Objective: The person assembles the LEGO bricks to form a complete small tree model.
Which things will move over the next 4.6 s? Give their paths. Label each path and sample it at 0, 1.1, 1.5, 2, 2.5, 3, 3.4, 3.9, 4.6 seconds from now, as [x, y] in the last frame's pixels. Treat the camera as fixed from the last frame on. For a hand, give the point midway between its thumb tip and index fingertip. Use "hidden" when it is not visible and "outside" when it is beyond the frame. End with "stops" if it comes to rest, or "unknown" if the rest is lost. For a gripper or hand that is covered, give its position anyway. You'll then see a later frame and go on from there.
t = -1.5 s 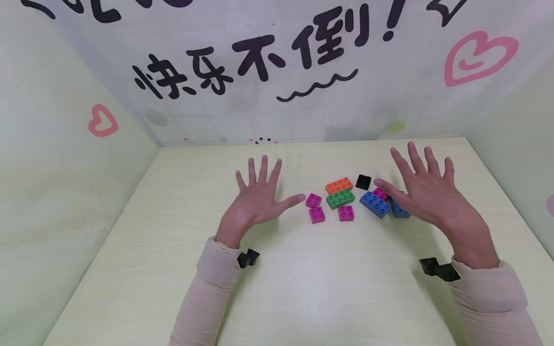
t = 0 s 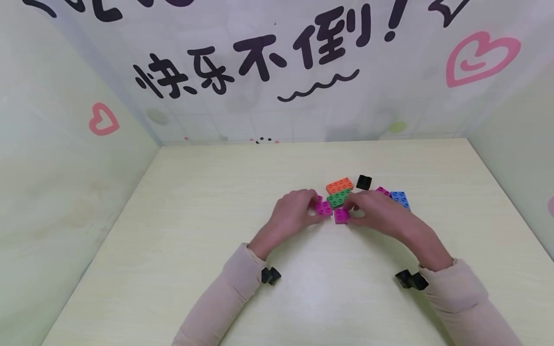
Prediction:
small magenta square brick: [325, 209] [335, 218] [334, 219] [334, 219] [334, 218] [333, 219] stops
small magenta square brick: [342, 216] [335, 226] stops
small magenta square brick: [318, 199] [318, 199] [318, 199] [318, 199] [318, 201] [319, 202] [336, 211] stops
left hand: [325, 214] [336, 224] [334, 222] [334, 224] [332, 217] [319, 203] [335, 217] stops

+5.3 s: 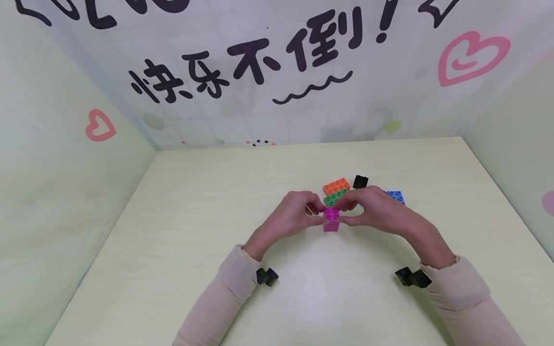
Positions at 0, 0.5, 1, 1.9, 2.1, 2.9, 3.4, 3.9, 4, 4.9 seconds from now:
orange rectangular brick: [336, 186] [336, 186] [336, 186] [336, 186] [339, 187] [326, 189] [323, 186] [316, 208] [317, 210] [318, 213]
left hand: [327, 220] [327, 221] [327, 220] [324, 195] [330, 188] [327, 191] [322, 189] [315, 211] [318, 213] [323, 217]

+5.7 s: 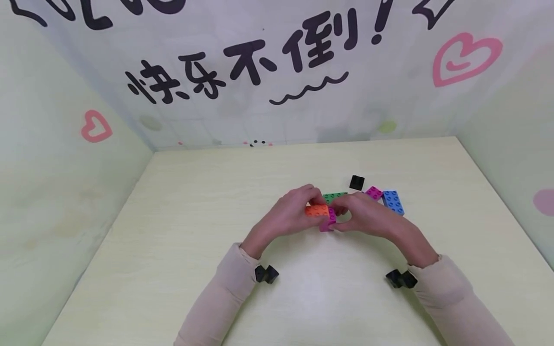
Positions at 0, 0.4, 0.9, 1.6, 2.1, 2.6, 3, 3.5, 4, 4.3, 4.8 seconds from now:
green rectangular brick: [334, 197] [334, 197] [335, 200] [346, 197] [343, 211] stops
right hand: [331, 224] [331, 223] [341, 205] [350, 202] [348, 215] [348, 217] [335, 216] [334, 216] [336, 214] [364, 201] [372, 210]

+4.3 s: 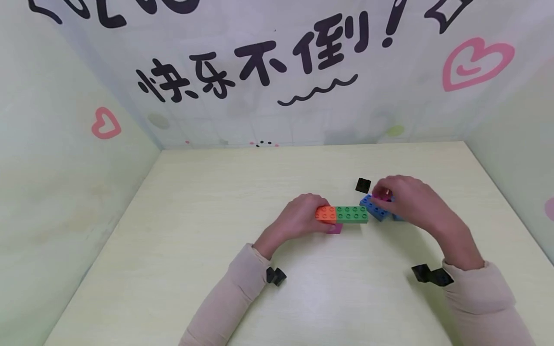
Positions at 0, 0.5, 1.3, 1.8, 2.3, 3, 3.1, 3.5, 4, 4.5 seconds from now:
blue rectangular brick: [373, 207] [375, 204] [340, 202] [330, 209] stops
right hand: [372, 203] [379, 212] [353, 208] [345, 215] [342, 217] [345, 220] [344, 220] [345, 216] [346, 213] [354, 203]

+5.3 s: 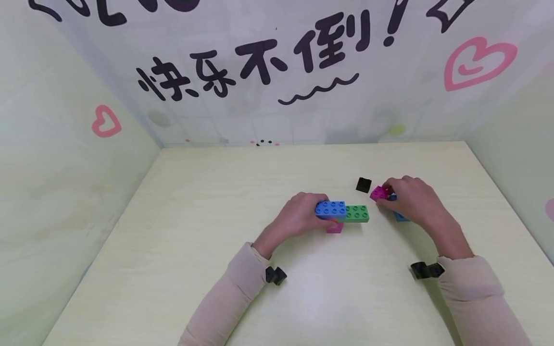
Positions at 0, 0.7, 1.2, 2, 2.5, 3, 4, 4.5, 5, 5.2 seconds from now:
small magenta square brick: [379, 194] [353, 206] [355, 208] [353, 209] [355, 208] [355, 209] [354, 209] [354, 208] [355, 212] [358, 207]
blue rectangular brick: [399, 210] hidden hidden hidden hidden hidden [403, 208] [401, 207] [347, 195] [338, 204]
right hand: [386, 196] [359, 211] [360, 214] [357, 212] [358, 213] [357, 213] [406, 214] [409, 213] [358, 199] [348, 207]

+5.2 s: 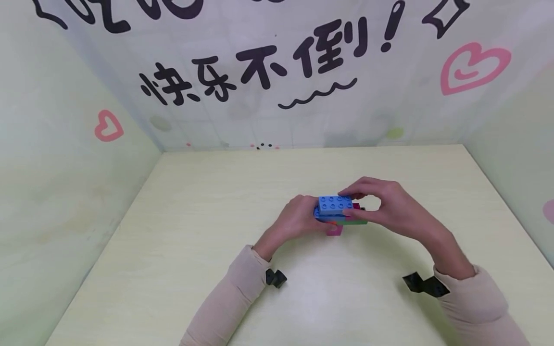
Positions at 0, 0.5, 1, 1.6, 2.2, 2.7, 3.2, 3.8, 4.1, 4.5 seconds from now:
right hand: [347, 209] [348, 210] [348, 211] [350, 211] [349, 212] [349, 211] [359, 208] stops

